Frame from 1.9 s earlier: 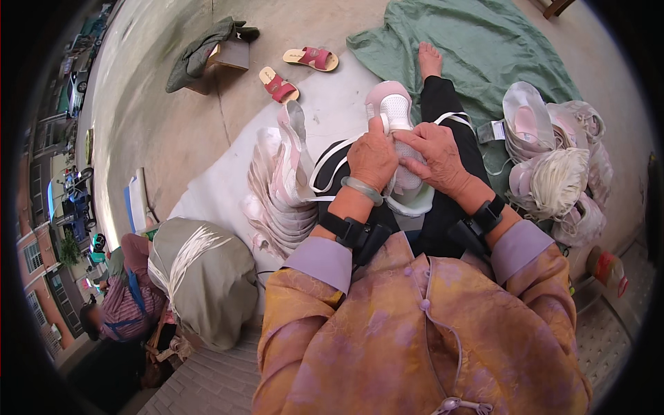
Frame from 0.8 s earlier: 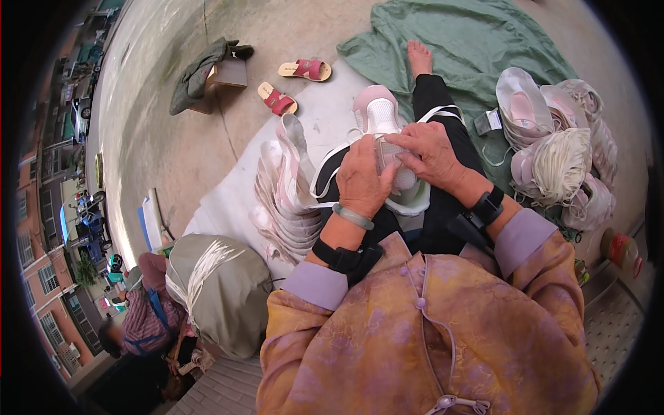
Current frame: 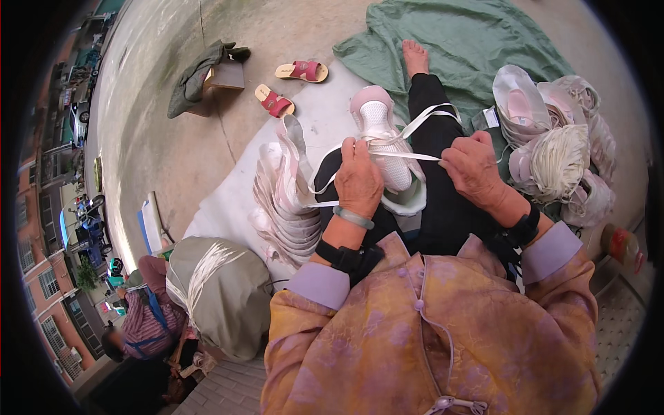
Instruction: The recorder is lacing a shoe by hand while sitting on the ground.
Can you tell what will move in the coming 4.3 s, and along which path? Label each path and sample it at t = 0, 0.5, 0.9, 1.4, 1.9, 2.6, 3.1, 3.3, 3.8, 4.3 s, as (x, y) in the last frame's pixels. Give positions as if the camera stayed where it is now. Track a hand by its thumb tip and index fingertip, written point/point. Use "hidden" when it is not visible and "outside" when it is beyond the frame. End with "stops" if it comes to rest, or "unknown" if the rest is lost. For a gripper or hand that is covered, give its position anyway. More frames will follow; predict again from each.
white flat shoelace: (386, 145) (388, 143) (386, 143) (388, 145) (384, 142) (399, 137) (397, 147) (392, 147) (386, 145) (387, 143)
left hand: (371, 162)/(364, 142) (363, 141)/(343, 127) (360, 147)/(360, 137) (366, 140)/(360, 129) (369, 159)/(362, 152) (400, 151)/(397, 146) (379, 167)/(376, 164) (296, 208)/(295, 207) (274, 251)/(271, 246) (371, 166)/(367, 159)
right hand: (451, 163)/(454, 162) (522, 181)/(520, 162) (428, 164)/(416, 146) (503, 166)/(502, 163) (403, 170)/(406, 133) (415, 157)/(415, 146) (417, 161)/(419, 140) (417, 159)/(416, 133) (418, 147)/(411, 119) (412, 137)/(405, 123)

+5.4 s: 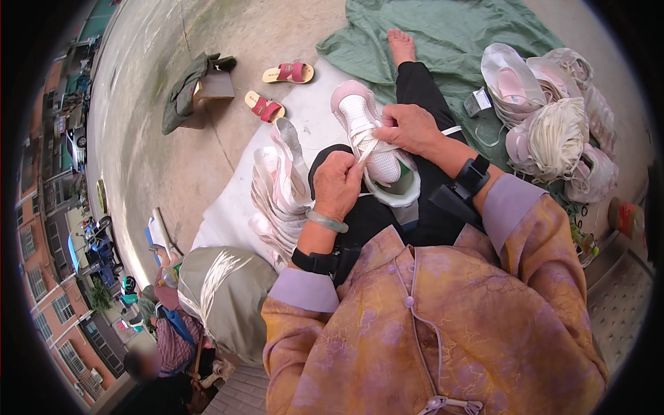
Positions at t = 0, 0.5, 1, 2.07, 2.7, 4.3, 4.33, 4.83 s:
left hand: (361, 166)/(354, 169) (328, 219)/(325, 221) (356, 184)/(342, 183) (316, 186)/(311, 186) (310, 171)/(311, 175) (258, 239)/(266, 247) (275, 230)/(283, 238) (345, 140)/(350, 148)
right hand: (383, 135)/(389, 129) (380, 136)/(382, 126) (389, 137)/(396, 130) (392, 144)/(401, 141) (405, 136)/(410, 136) (536, 114)/(537, 129) (516, 120)/(517, 135) (392, 122)/(395, 125)

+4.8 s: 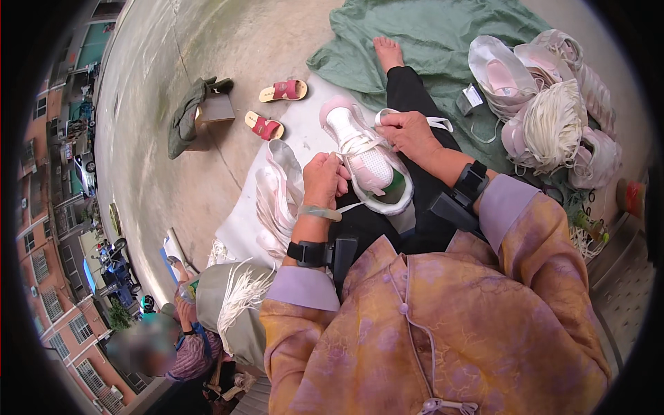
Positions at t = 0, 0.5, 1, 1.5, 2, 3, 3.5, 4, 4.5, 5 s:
left hand: (337, 155)/(343, 162) (325, 172)/(330, 175) (329, 169)/(330, 174) (332, 162)/(334, 167) (344, 157)/(349, 168) (365, 171)/(345, 164) (356, 175)/(348, 160) (403, 158)/(402, 151) (346, 170)/(346, 169) (361, 173)/(358, 164)
right hand: (379, 133)/(384, 135) (380, 135)/(382, 133) (379, 138)/(381, 135) (382, 137)/(385, 132) (388, 136)/(397, 131) (371, 155)/(367, 150) (362, 160)/(361, 159) (427, 162)/(430, 159) (389, 171)/(383, 151) (388, 164)/(387, 148)

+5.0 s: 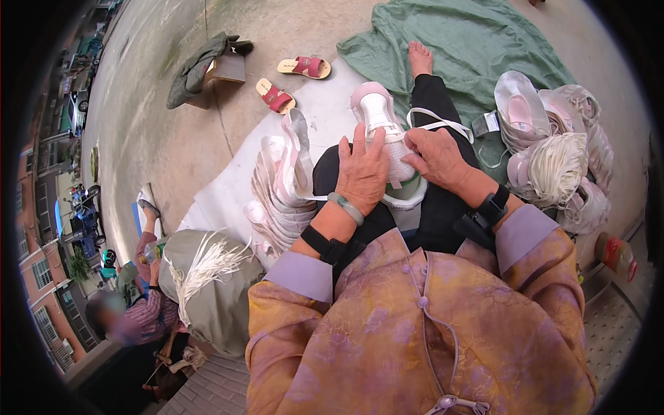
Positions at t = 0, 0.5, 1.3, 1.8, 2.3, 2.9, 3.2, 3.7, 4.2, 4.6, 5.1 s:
left hand: (379, 164)/(378, 154) (372, 163)/(369, 156) (374, 163)/(375, 157) (384, 159)/(383, 148) (375, 150)/(367, 141) (376, 139)/(372, 133) (345, 126)/(338, 117) (262, 113)/(263, 110) (348, 123)/(355, 128) (370, 139)/(364, 139) (396, 145)/(393, 142)
right hand: (407, 161)/(411, 146) (406, 160)/(407, 142) (403, 162)/(405, 144) (403, 156)/(402, 141) (452, 132)/(455, 130) (414, 146)/(409, 134) (429, 138)/(427, 133) (407, 144)/(404, 140) (551, 168)/(556, 164) (521, 170)/(522, 157) (408, 161)/(412, 138)

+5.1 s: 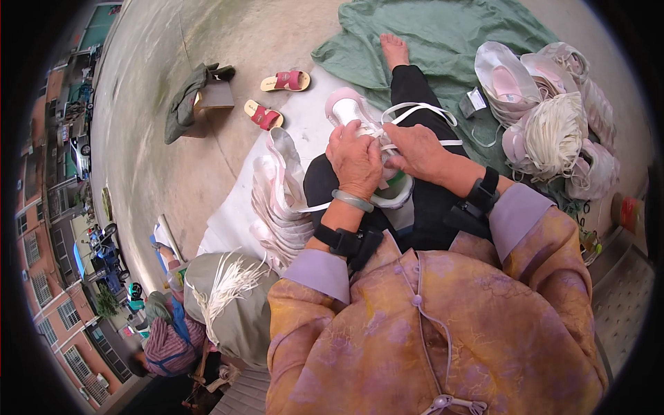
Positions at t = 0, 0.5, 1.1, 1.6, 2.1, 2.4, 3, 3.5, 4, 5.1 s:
pink and white sneaker upper: (373, 141) (376, 141) (369, 134) (372, 147) (369, 148) (369, 147) (369, 148) (370, 147) (370, 157) (367, 150)
white flat shoelace: (382, 135) (382, 135) (386, 133) (369, 144) (365, 143) (365, 140) (365, 142) (366, 143) (348, 149) (363, 142)
left hand: (375, 145)/(372, 143) (381, 148)/(376, 141) (385, 144)/(377, 138) (258, 243)/(256, 239) (310, 201)/(306, 195) (346, 171)/(341, 162) (339, 176)/(333, 178) (345, 207)/(338, 213) (341, 171)/(337, 177) (359, 169)/(347, 165)
right hand: (390, 159)/(390, 135) (396, 151)/(393, 139) (401, 150)/(396, 135) (398, 155)/(392, 141) (389, 133)/(391, 125) (378, 132)/(380, 133) (382, 153)/(374, 131) (392, 151)/(381, 133) (353, 136)/(352, 140) outside

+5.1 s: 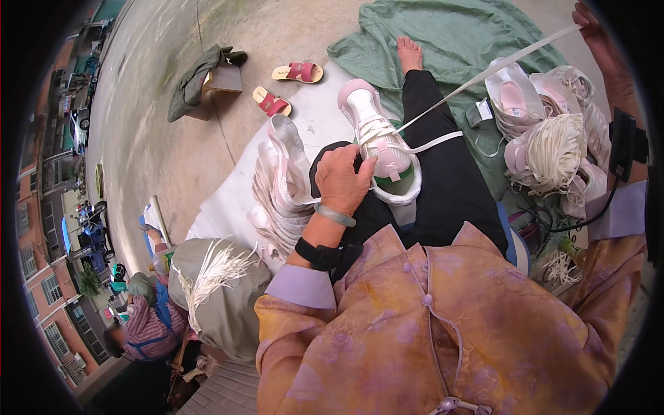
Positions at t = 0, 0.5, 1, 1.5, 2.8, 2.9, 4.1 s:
left hand: (370, 160)/(359, 155) (377, 166)/(363, 154) (374, 165)/(362, 153) (371, 163)/(372, 148) (374, 148)/(369, 146) (371, 149)/(366, 147) (346, 164)/(345, 159)
right hand: (554, 4)/outside (431, 125)/(433, 126) (404, 152)/(401, 145) (396, 149)/(394, 141) (395, 142)/(398, 137) (395, 142)/(397, 138) (412, 136)/(414, 136)

